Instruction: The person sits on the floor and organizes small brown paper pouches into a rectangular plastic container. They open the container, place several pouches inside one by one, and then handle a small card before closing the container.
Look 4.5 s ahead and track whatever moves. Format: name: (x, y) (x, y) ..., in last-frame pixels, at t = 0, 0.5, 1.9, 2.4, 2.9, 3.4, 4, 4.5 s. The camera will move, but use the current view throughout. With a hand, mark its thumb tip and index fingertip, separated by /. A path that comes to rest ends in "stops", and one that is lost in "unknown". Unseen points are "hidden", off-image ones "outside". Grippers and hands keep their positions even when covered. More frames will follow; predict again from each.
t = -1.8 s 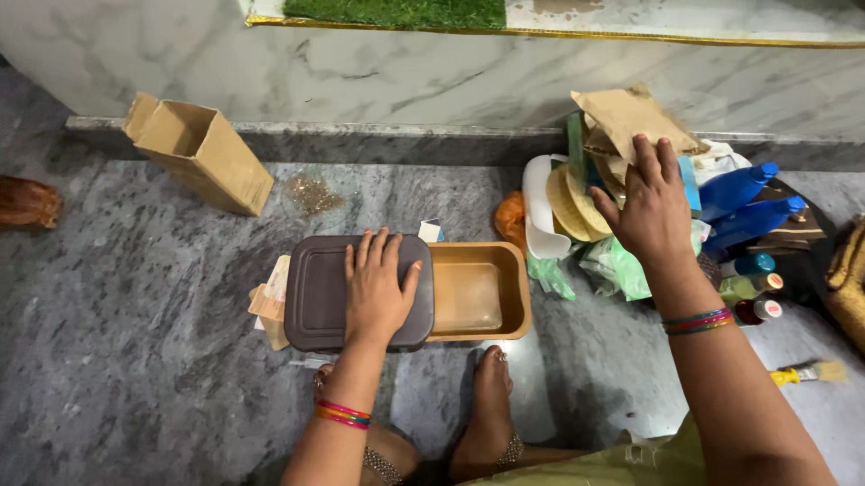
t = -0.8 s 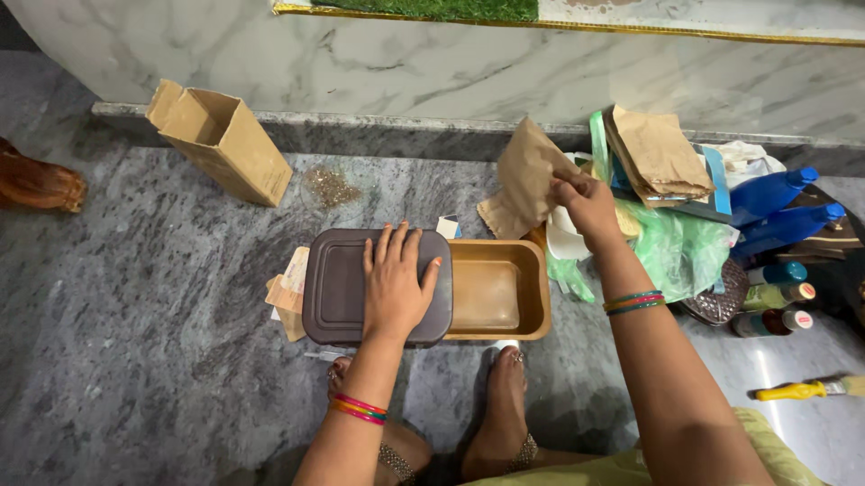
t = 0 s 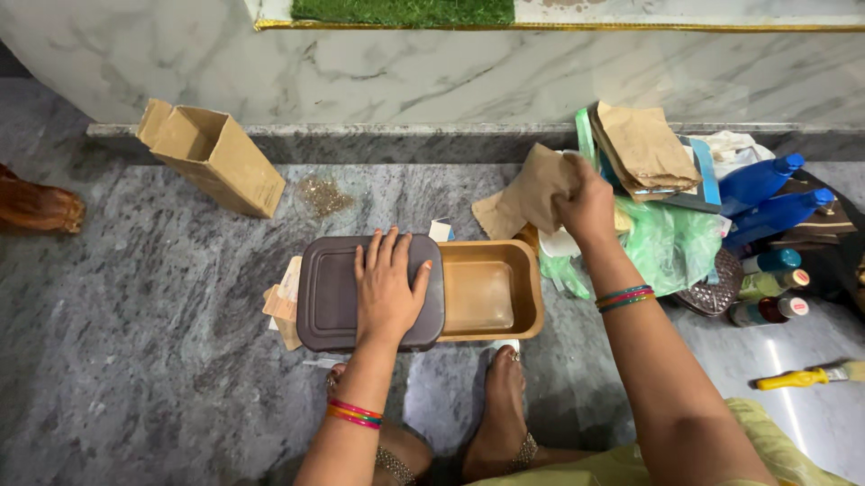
brown paper pouch with faint writing: (543, 186) (501, 162) (504, 142) (539, 172) (560, 184) (500, 152) (481, 158) (427, 162)
brown paper pouch with serrated edge: (495, 216) (495, 216) (414, 184) (418, 183) (411, 184) (440, 168) (417, 167) (376, 162)
left hand: (427, 262)/(405, 233) (431, 264)/(408, 228) (395, 211)/(395, 197) (396, 212)/(398, 203) (389, 210)/(392, 204) (422, 193)/(426, 199) (419, 188)/(433, 181) (393, 181)/(404, 170)
right hand: (557, 191)/(568, 151) (526, 176)/(557, 133) (530, 166)/(534, 146) (550, 179)/(572, 145) (574, 187)/(583, 176) (504, 208)/(495, 158) (484, 214)/(478, 157) (421, 228)/(412, 170)

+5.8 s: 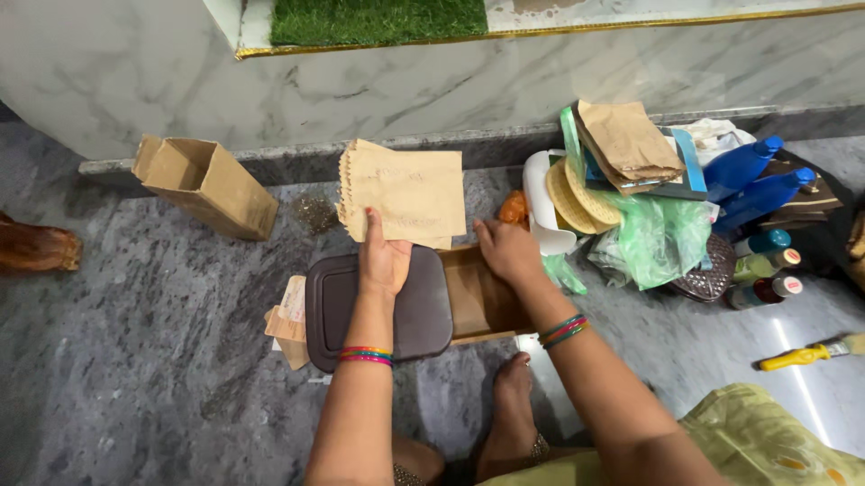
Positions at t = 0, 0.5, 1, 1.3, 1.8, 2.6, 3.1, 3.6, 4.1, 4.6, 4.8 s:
brown paper pouch with faint writing: (408, 193) (416, 215) (404, 218) (416, 208) (416, 218) hidden hidden hidden (401, 210) stops
small brown paper pouch: hidden hidden hidden hidden hidden (398, 207) (399, 213) (403, 212) (509, 242) (494, 278) (481, 304)
tan rectangular plastic container: (484, 293) (485, 326) stops
left hand: (370, 210)/(385, 190) (376, 230)/(391, 209) (376, 230)/(393, 211) (375, 228)/(395, 211) (378, 229)/(401, 210) (374, 226)/(400, 211) (375, 228)/(394, 212) (377, 229)/(394, 209) (364, 228)/(387, 207) stops
right hand: (478, 226)/(484, 231) (474, 260)/(486, 241) (402, 224)/(413, 170) (394, 277)/(381, 227) (430, 216)/(443, 168) (403, 263)/(394, 226) (448, 209)/(475, 172) (437, 194)/(447, 183) (532, 263)/(543, 207) (514, 293)/(513, 256) (520, 292)/(514, 282)

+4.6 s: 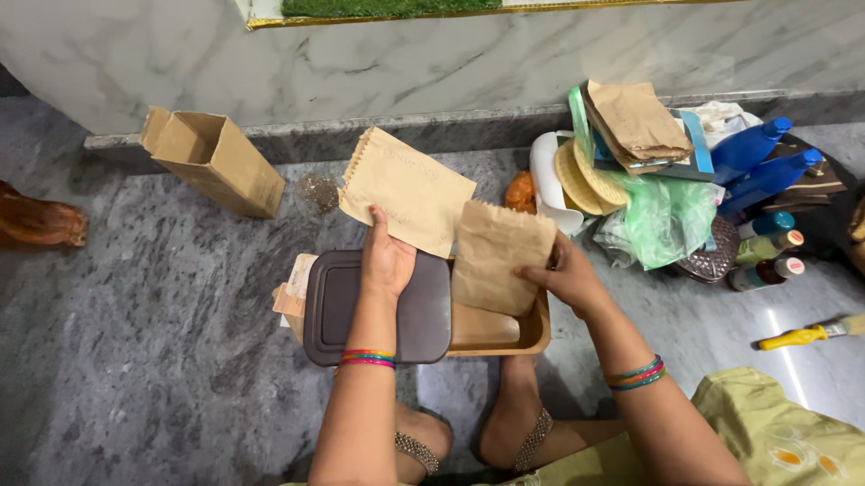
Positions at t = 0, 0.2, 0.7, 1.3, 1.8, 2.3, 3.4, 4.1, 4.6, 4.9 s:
small brown paper pouch: (503, 257) (489, 283) (527, 302) (507, 307) (496, 305) stops
right hand: (523, 272)/(522, 235) (529, 271)/(523, 260) (562, 276)/(552, 271) (535, 292)/(525, 261) (520, 285)/(517, 251) (504, 281)/(505, 256) (526, 315)/(514, 309) (498, 334)/(464, 315) (589, 194)/(595, 176) (624, 163)/(641, 138)

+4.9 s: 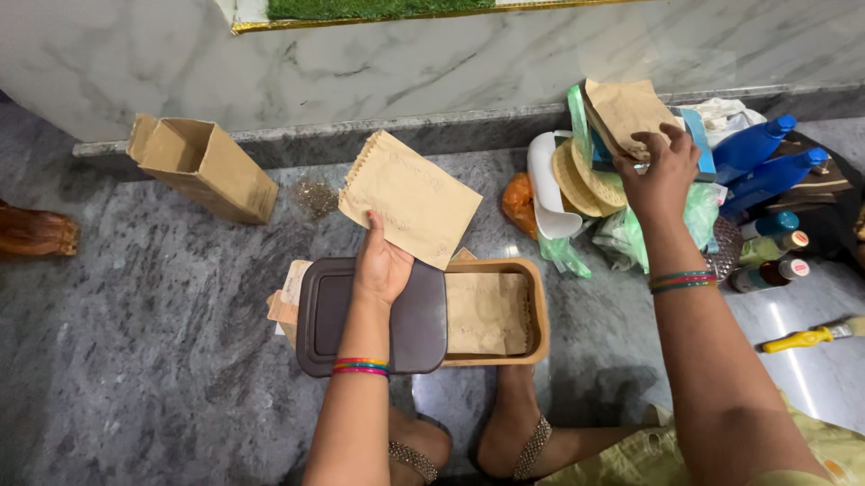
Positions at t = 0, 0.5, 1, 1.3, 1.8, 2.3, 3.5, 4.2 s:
brown paper pouch with faint writing: (411, 197) (412, 198) (410, 197) (411, 199) (411, 198) (413, 195) (364, 201) (352, 207)
wrinkled brown paper pouch: (630, 113) (631, 104) (645, 71) (542, 140) (532, 55) (535, 50) (422, 202) (411, 191)
left hand: (369, 212)/(393, 191) (369, 212)/(395, 191) (368, 211)/(392, 191) (367, 210)/(392, 190) (367, 212)/(395, 191) (368, 209)/(393, 189) (394, 216)/(404, 197) (387, 213)/(401, 197)
right hand: (620, 163)/(636, 138) (651, 132)/(654, 130) (647, 92)/(660, 65) (580, 105)/(580, 95) (554, 42)/(559, 8) (560, 39)/(555, 29) (431, 174)/(428, 128) (465, 158)/(483, 119)

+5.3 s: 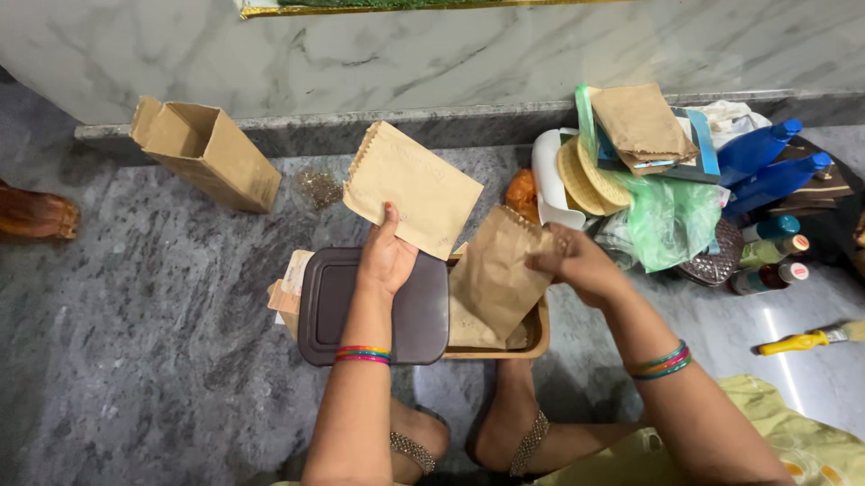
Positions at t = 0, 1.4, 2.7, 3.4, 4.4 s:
brown paper pouch with faint writing: (414, 189) (414, 185) (416, 186) (447, 195) (547, 179)
wrinkled brown paper pouch: (503, 270) (483, 304) stops
left hand: (388, 204)/(405, 185) (387, 201)/(403, 182) (388, 201)/(405, 183) (406, 208)/(416, 187) (391, 199)/(403, 173)
right hand: (531, 263)/(530, 241) (505, 314)/(511, 247) (483, 307)/(467, 282) (456, 183)/(442, 135) (584, 184)/(590, 148)

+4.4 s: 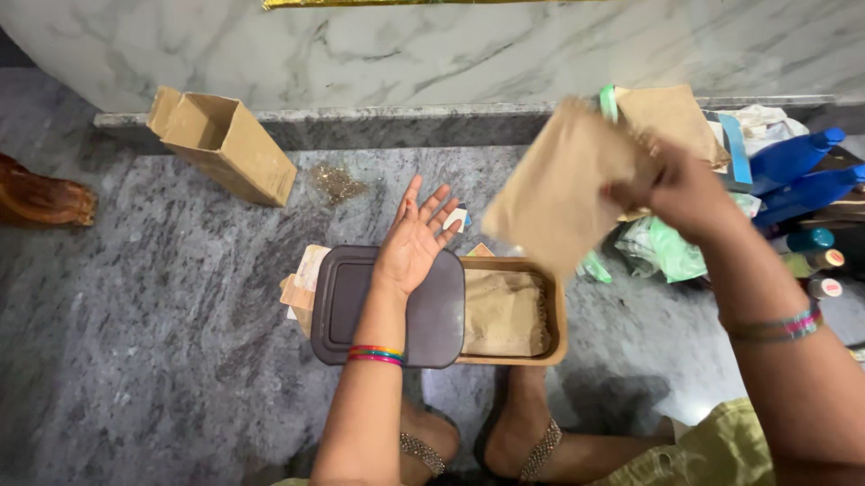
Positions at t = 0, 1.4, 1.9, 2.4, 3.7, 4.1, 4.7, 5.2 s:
brown paper pouch with faint writing: (568, 186) (503, 310) (503, 307) (519, 295) (506, 313) stops
stack of brown paper pouches: (668, 119) (668, 119) (668, 119) (668, 119) (653, 116) (601, 153) (477, 220) (428, 172)
left hand: (408, 203)/(419, 176) (405, 203)/(419, 177) (404, 202)/(418, 176) (406, 202)/(420, 175) (407, 206)/(421, 180) (406, 207)/(419, 180) (480, 237)/(435, 186) (428, 204)/(426, 196)
right hand: (607, 192)/(614, 155) (530, 318)/(515, 297) (486, 349)/(462, 311) (469, 351)/(453, 319) (672, 137)/(691, 124) (639, 151)/(639, 135) (509, 211)/(485, 201) (405, 281)/(386, 221)

